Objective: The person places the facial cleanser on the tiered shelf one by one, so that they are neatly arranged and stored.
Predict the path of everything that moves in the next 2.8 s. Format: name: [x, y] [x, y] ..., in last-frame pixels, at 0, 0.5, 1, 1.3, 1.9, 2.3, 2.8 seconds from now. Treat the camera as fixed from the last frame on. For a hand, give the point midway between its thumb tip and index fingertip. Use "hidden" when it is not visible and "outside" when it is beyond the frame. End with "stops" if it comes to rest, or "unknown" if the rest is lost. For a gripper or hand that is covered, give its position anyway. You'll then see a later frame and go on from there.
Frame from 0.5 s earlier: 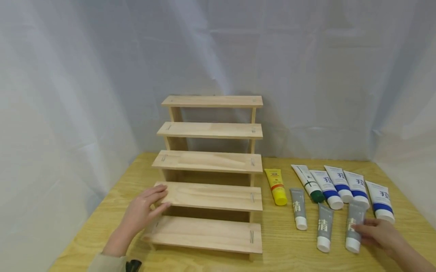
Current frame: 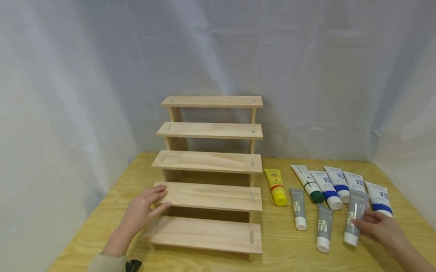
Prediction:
gray cleanser tube with white cap: hidden [347, 205] [329, 196] [320, 189] [304, 174] [294, 163] [289, 150]

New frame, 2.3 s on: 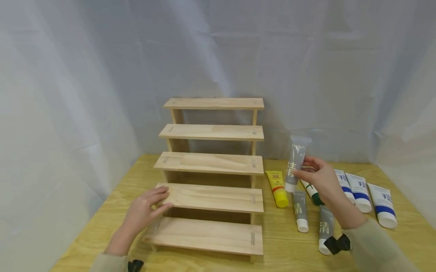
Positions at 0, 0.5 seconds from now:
gray cleanser tube with white cap: [296, 164] [290, 151]
right hand: [287, 164] [279, 152]

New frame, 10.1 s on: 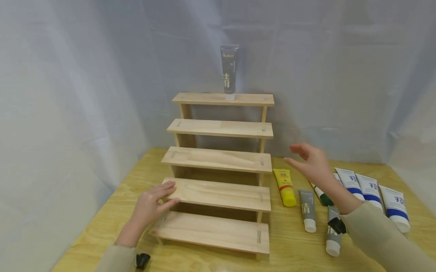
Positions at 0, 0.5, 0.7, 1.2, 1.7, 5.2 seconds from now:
gray cleanser tube with white cap: [334, 232] [334, 232] [334, 232] [334, 232] [334, 232] [337, 214]
right hand: [275, 152] [292, 167] [300, 175] [315, 190] [325, 204] [327, 212]

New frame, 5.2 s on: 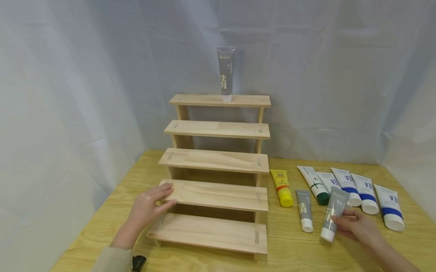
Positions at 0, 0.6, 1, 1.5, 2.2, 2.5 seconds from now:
gray cleanser tube with white cap: [334, 214] [331, 197] [323, 183] [305, 165] [289, 147] [279, 140]
right hand: [324, 211] [322, 196] [315, 182] [297, 164] [280, 148] [272, 142]

